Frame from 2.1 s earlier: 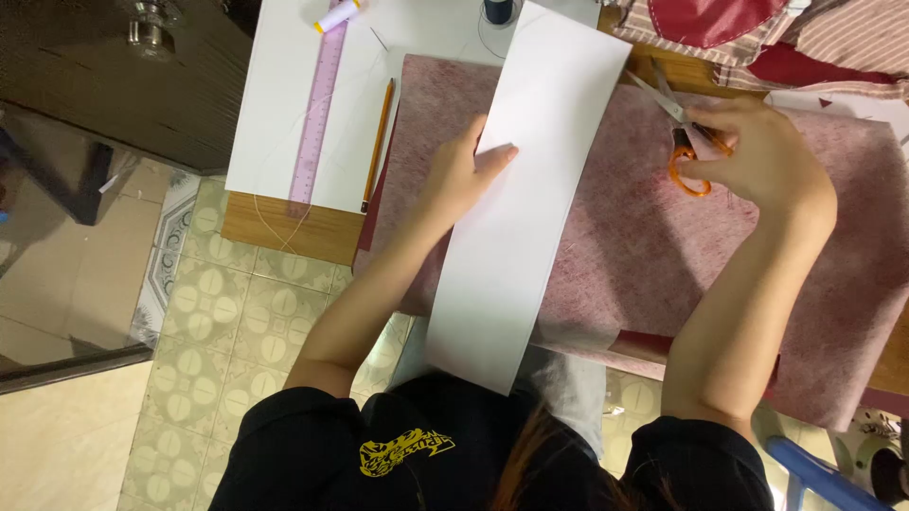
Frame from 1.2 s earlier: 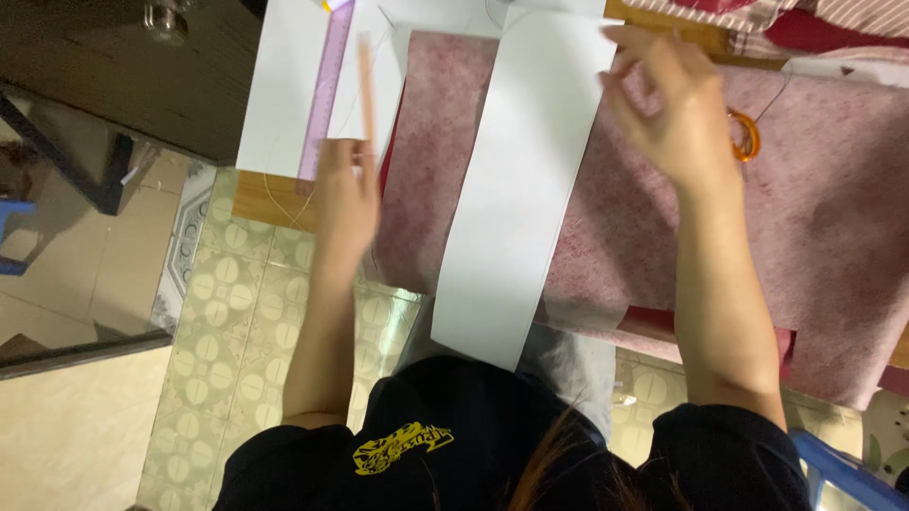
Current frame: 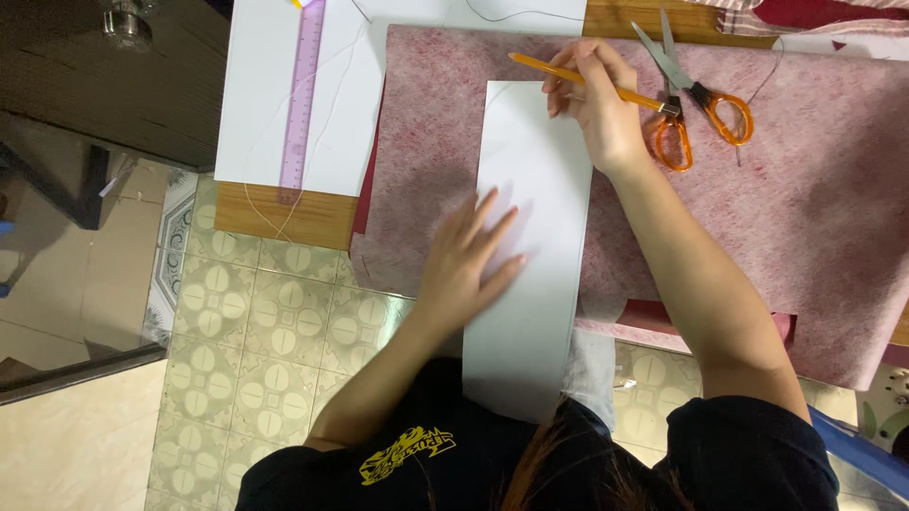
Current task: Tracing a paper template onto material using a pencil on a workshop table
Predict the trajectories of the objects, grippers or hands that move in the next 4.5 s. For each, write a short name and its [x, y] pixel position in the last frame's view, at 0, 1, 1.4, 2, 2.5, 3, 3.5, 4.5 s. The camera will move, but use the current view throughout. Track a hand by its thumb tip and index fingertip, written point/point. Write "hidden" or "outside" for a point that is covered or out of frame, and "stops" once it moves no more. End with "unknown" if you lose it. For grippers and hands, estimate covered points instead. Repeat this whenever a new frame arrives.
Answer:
orange pencil: [594, 84] [574, 91] [571, 93] [569, 96] [597, 83] [669, 49] [658, 48] [661, 54]
left hand: [520, 262]/[515, 211] [515, 241]/[508, 195] stops
right hand: [580, 44]/[561, 65] [558, 56]/[534, 95] [552, 58]/[530, 97] [547, 61]/[524, 101] [584, 49]/[552, 88] [655, 3]/[654, 63] [617, 20]/[625, 63] [630, 29]/[638, 77]

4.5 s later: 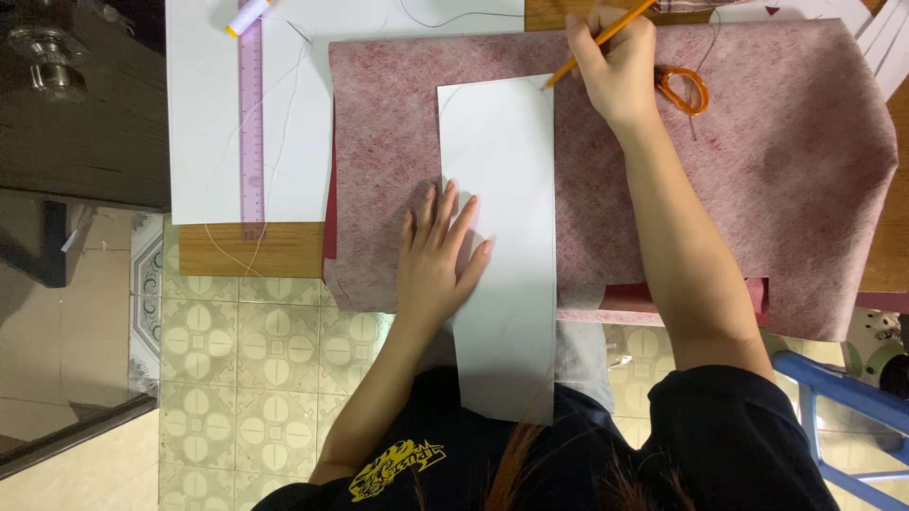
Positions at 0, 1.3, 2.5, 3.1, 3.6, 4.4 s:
orange pencil: [604, 37] [606, 36] [599, 50] [604, 45] [531, 93] [518, 114]
right hand: [571, 16]/[585, 62] [556, 20]/[576, 59] [571, 47]/[603, 71] [571, 59]/[605, 73] [484, 94]/[487, 89] [477, 123]/[481, 117]

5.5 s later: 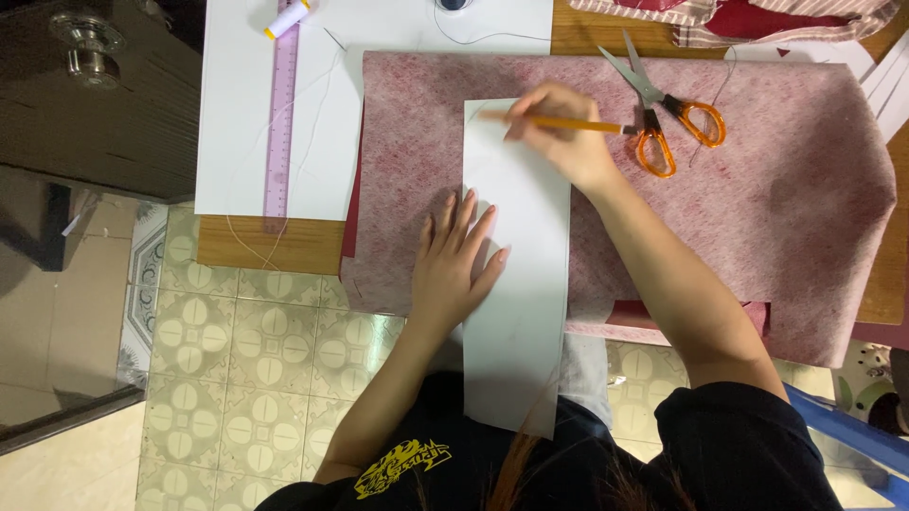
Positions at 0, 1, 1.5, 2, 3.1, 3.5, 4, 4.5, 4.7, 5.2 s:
orange pencil: [557, 122] [521, 168] [522, 168] [540, 162] [554, 173] [552, 173] [662, 95] [640, 119] [644, 114] [656, 116]
right hand: [516, 127]/[515, 112] [517, 171]/[507, 149] [519, 173]/[509, 152] [536, 169]/[532, 142] [552, 177]/[551, 167] [550, 177]/[548, 165] [670, 57]/[626, 56] [573, 75]/[592, 109] [581, 74]/[598, 116] [596, 86]/[609, 120]

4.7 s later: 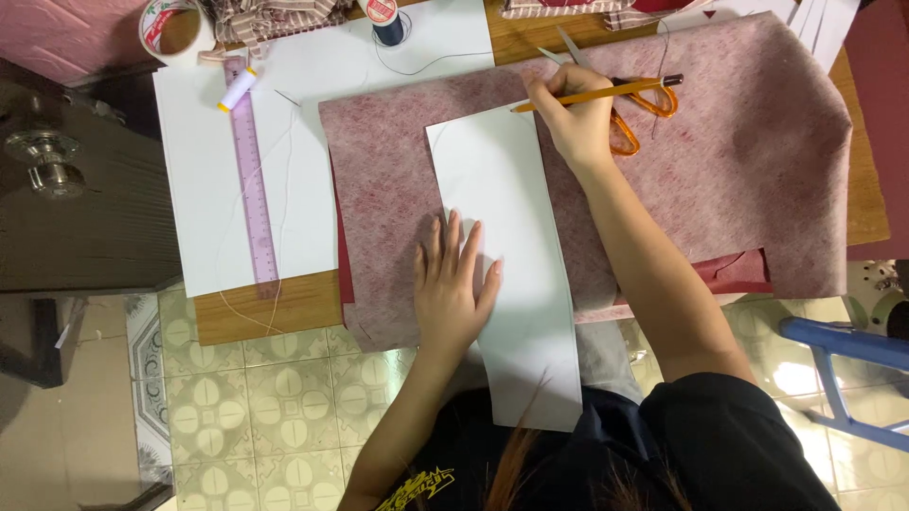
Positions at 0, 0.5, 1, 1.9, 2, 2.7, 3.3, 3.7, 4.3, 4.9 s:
orange pencil: [596, 95] [608, 94] [609, 96] [613, 91] [612, 89] [603, 92] [537, 122] [514, 136] [510, 140] [512, 143]
right hand: [527, 72]/[554, 107] [545, 80]/[565, 109] [550, 90]/[571, 114] [555, 99]/[578, 119] [555, 99]/[578, 118] [554, 101]/[578, 120] [492, 112]/[502, 115] [481, 115]/[482, 141] [477, 123]/[478, 146] [477, 128]/[484, 155]

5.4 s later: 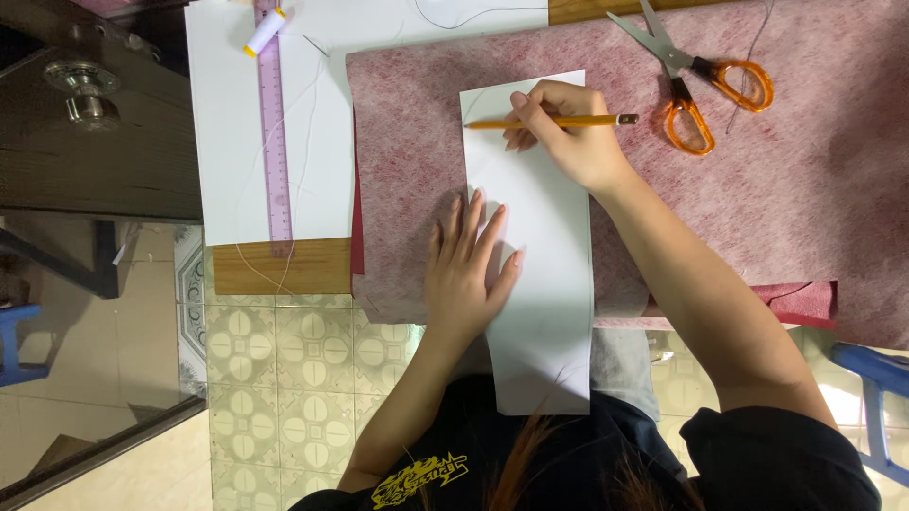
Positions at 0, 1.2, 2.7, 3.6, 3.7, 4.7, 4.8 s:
white paper template: [533, 246] [533, 246] [533, 246] [529, 219] stops
orange pencil: [551, 122] [550, 128] [659, 63] [564, 86] [566, 87] [554, 93] [555, 91]
left hand: [517, 255]/[503, 209] [518, 253]/[504, 207] [517, 255]/[501, 211] [509, 219]/[497, 172] [504, 244]/[492, 194] [510, 265]/[500, 221] [511, 265]/[501, 221]
right hand: [516, 99]/[518, 128] [505, 108]/[512, 135] [677, 9]/[631, 53] [548, 62]/[535, 81] [552, 58]/[536, 83] [557, 59]/[540, 92] [558, 57]/[541, 93]

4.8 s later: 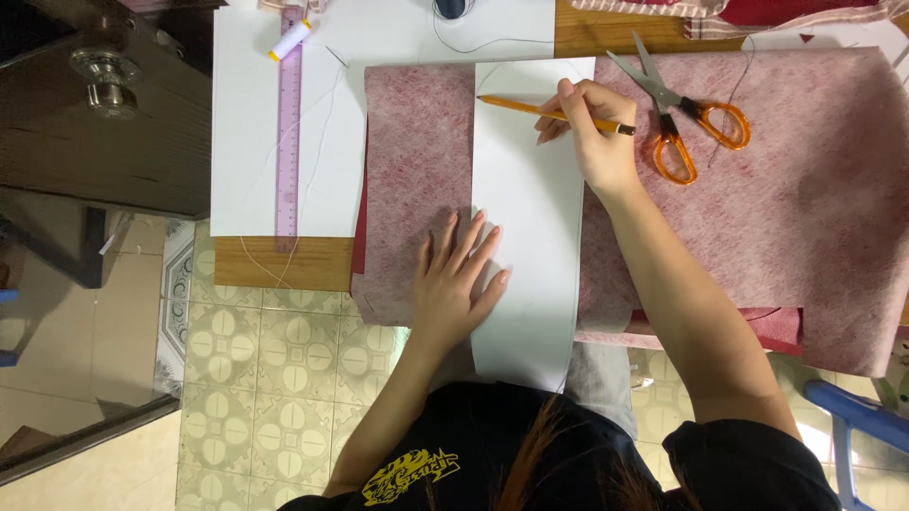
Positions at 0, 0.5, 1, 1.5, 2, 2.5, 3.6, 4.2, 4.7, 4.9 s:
right hand: [562, 83]/[544, 115] [561, 85]/[543, 116] [559, 89]/[542, 122] [561, 89]/[542, 122] [557, 96]/[543, 133] [563, 88]/[545, 120] [555, 96]/[548, 137] stops

